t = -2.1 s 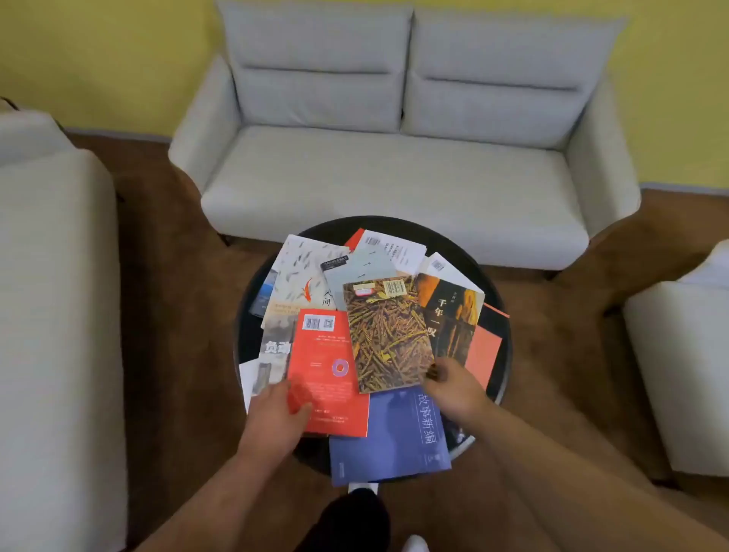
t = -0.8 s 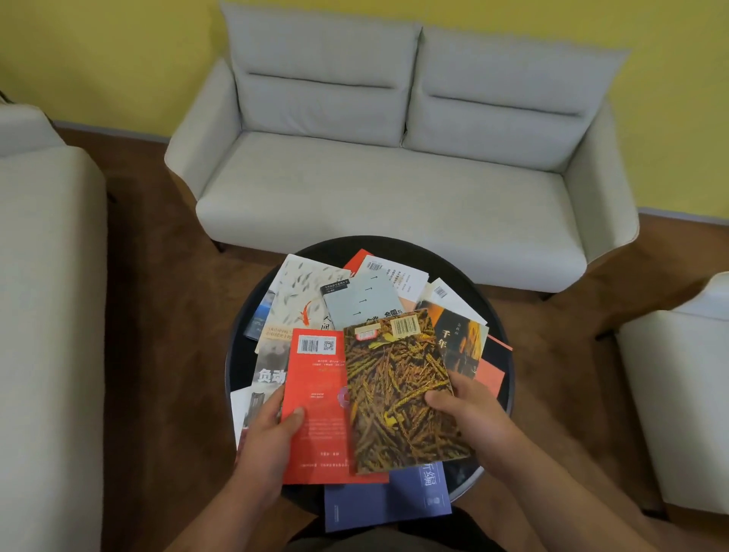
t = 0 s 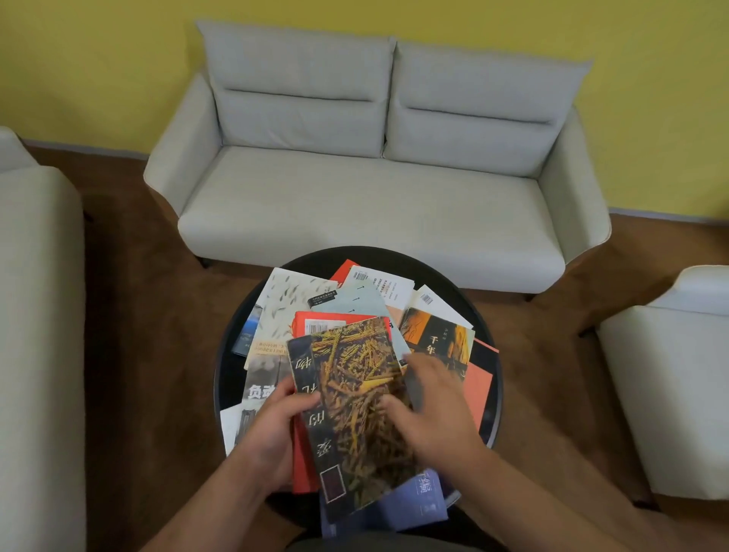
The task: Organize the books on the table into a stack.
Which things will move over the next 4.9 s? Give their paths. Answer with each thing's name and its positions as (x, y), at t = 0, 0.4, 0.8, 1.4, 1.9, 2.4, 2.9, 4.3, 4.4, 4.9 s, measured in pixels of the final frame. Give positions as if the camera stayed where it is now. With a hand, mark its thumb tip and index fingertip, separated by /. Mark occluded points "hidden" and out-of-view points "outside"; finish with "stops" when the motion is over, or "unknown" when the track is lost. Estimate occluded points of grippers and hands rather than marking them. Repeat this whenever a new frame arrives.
book with twig-pattern cover: (357, 412) (382, 425) (424, 447) outside outside outside outside outside outside outside
red book with barcode: (303, 432) (343, 320) (375, 402) (419, 517) (420, 526) (436, 532) (388, 471) outside outside (401, 413)
blue-purple book: (401, 505) (401, 505) (401, 505) (398, 533) outside outside outside outside outside outside
left hand: (323, 399)/(325, 374) (358, 390)/(352, 376) (351, 405)/(360, 422) (334, 540)/(333, 546) (380, 512)/(350, 466) (391, 521)/(343, 484) (394, 513)/(392, 496) (291, 479)/(319, 460) (349, 509)/(386, 493) (391, 484)/(377, 446)
right hand: (382, 389)/(391, 351) (401, 374)/(410, 370) (434, 408)/(444, 399) (485, 486)/(488, 475) (489, 492)/(492, 486) (507, 507)/(495, 506) (449, 513)/(451, 505) (456, 520)/(440, 480) (451, 504)/(437, 461) (427, 473)/(423, 419)

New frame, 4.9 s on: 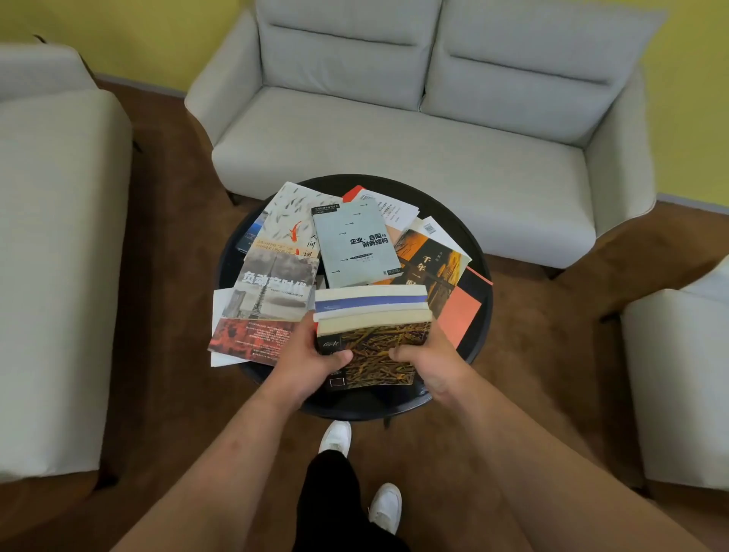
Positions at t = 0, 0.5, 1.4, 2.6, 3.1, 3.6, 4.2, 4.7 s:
book with twig-pattern cover: (371, 353) (378, 368) (335, 345) (322, 344) stops
red book with barcode: (371, 293) (369, 306) (314, 437) (314, 437) hidden hidden hidden hidden
gray and red book with tower cover: (267, 305) (267, 305) (271, 305) (212, 328) (338, 388) (395, 414) (388, 391) (389, 388)
large white book with red logo: (221, 313) (221, 313) (221, 313) (281, 332) (372, 469) (336, 412) (330, 399) (329, 407)
left hand: (352, 354)/(342, 315) (355, 349)/(353, 347) (261, 322)/(232, 313) (223, 365)/(219, 357) (313, 397)/(322, 404) (335, 413)/(337, 419) (328, 404)/(323, 411) (331, 389)/(335, 384)
right hand: (390, 358)/(396, 314) (379, 345)/(382, 347) (361, 341)/(370, 314) (322, 342)/(329, 317) (361, 374)/(381, 378) (406, 404)/(412, 396) (399, 392)/(401, 377) (401, 384)/(398, 373)

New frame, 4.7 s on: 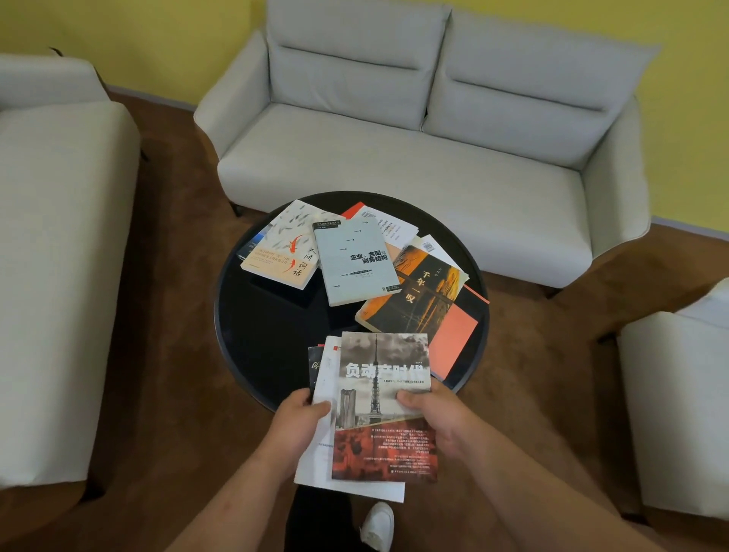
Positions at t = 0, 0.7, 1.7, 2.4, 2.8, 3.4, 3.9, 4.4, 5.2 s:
gray and red book with tower cover: (384, 405) (379, 396) (350, 404) (325, 404) (317, 368) (318, 370) (318, 370) (318, 370) hidden
large white book with red logo: (323, 423) (319, 414) (396, 463) hidden hidden hidden hidden hidden hidden
light blue book: (355, 259) (355, 259) (355, 259) (355, 259) (355, 259) (356, 257) (344, 243) (317, 365) (294, 367)
black and orange book with tan back: (412, 296) (412, 296) (412, 296) (412, 296) (412, 296) (417, 297) (426, 295) (414, 331) (344, 346)
left hand: (326, 405)/(330, 400) (319, 385)/(318, 370) (322, 381)/(334, 365) (301, 392)/(305, 379) (295, 355)/(300, 349) (342, 282)/(332, 285) (314, 259)/(317, 245) (273, 395)/(275, 380) (287, 380)/(281, 355)
right hand: (395, 401)/(393, 390) (392, 387)/(388, 374) (376, 382)/(388, 381) (339, 382)/(339, 383) (339, 353)/(339, 361) (423, 307)/(435, 320) (448, 295)/(447, 294) (443, 328)/(437, 323) (351, 340)/(361, 329)

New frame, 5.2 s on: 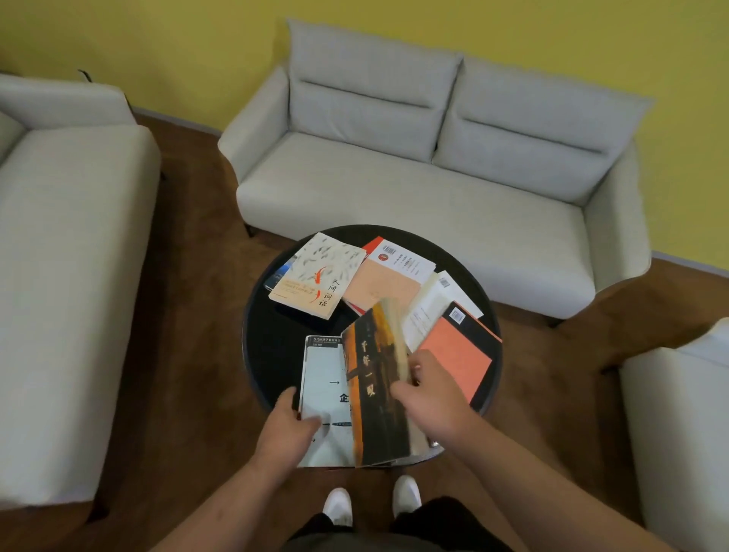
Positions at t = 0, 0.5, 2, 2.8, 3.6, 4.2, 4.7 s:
light blue book: (326, 401) (370, 360) hidden hidden hidden hidden hidden
black and orange book with tan back: (382, 387) (316, 398) (360, 372) stops
coral book with black band: (460, 352) (460, 352) (460, 352) (460, 352) (454, 354) (450, 348) (464, 326)
left hand: (320, 413)/(313, 389) (302, 382)/(296, 384) (341, 348)/(341, 347) (330, 322)/(347, 339) (339, 336)/(337, 324) stops
right hand: (387, 381)/(396, 370) (341, 413)/(343, 385) (385, 355)/(383, 348) (384, 330)/(375, 345) (469, 367)/(489, 380) (444, 358)/(466, 377) (489, 328)/(483, 332)

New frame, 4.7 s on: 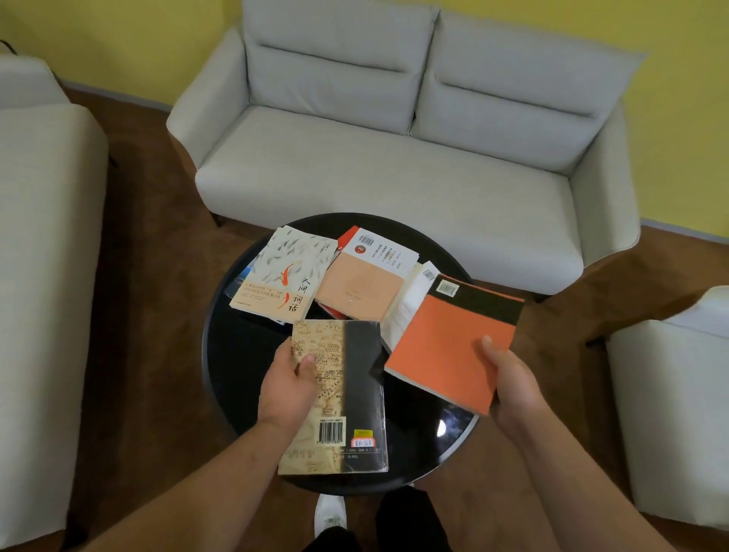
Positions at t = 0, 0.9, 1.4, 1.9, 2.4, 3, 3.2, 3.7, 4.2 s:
black and orange book with tan back: (335, 396) (333, 469) (348, 473) hidden hidden hidden hidden hidden hidden
coral book with black band: (454, 343) (343, 386) (337, 386) (331, 382) stops
peach and white book: (366, 275) (366, 275) (366, 275) (366, 275) (366, 272) (446, 258) (451, 278) (400, 384) (360, 413)
plain cream book: (403, 290) (403, 290) (403, 290) (403, 290) (410, 275) (505, 221) (492, 241) (452, 301) (401, 379)
left hand: (310, 354)/(305, 340) (296, 354)/(315, 346) (301, 350)/(303, 329) (346, 356)/(335, 315) (361, 374)/(347, 332) (361, 367)/(346, 323) (364, 335)/(353, 312) (357, 408)/(353, 376) (383, 368)/(401, 370)
right hand: (482, 336)/(475, 340) (357, 382)/(361, 358) (359, 368)/(370, 333) (390, 337)/(380, 336) (361, 286)/(390, 304) (462, 273)/(467, 263) (477, 298)/(477, 284) (443, 370)/(429, 368) (380, 415)/(392, 391)

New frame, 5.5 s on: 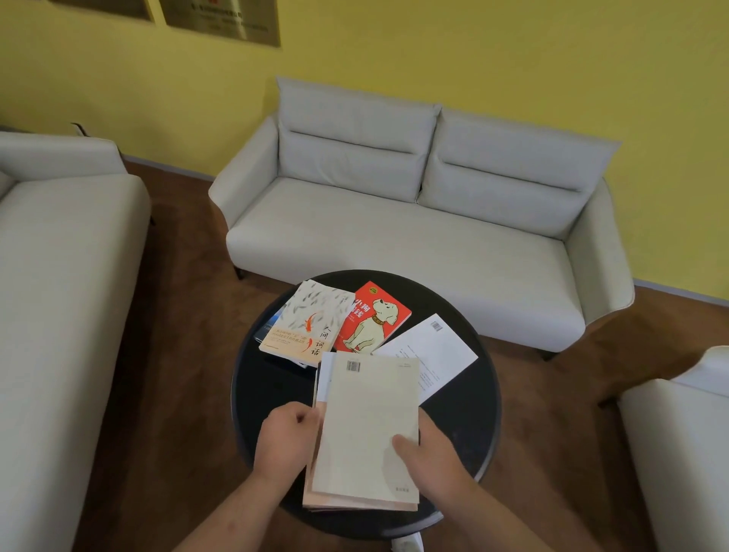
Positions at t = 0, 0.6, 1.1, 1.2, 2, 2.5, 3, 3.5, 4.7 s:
peach and white book: (321, 438) (316, 411) (307, 436) (307, 436) (307, 436) (307, 436) (307, 436) hidden hidden
plain cream book: (368, 427) (361, 436) (357, 440) (354, 455) stops
white book with barcode and small text: (433, 355) (433, 355) (433, 355) (433, 355) (443, 350) (446, 349) (487, 349) (507, 394) (482, 410)
cream book with koi fish: (309, 322) (309, 322) (309, 322) (309, 322) (311, 317) (299, 298) (306, 301) (359, 413) (361, 427)
left hand: (316, 408)/(319, 427) (337, 413)/(332, 395) (318, 393)/(320, 390) (294, 363)/(295, 365) (297, 341)/(293, 337) (282, 321)/(283, 314) (283, 324)/(287, 317) (330, 443)/(329, 441) (354, 465)/(332, 449)
right hand: (391, 431)/(391, 412) (385, 420)/(387, 404) (404, 414)/(389, 413) (421, 390)/(405, 399) (433, 401)/(461, 404) (423, 392)/(451, 407) (479, 380)/(488, 375) (501, 403)/(505, 391) (452, 425)/(449, 411)

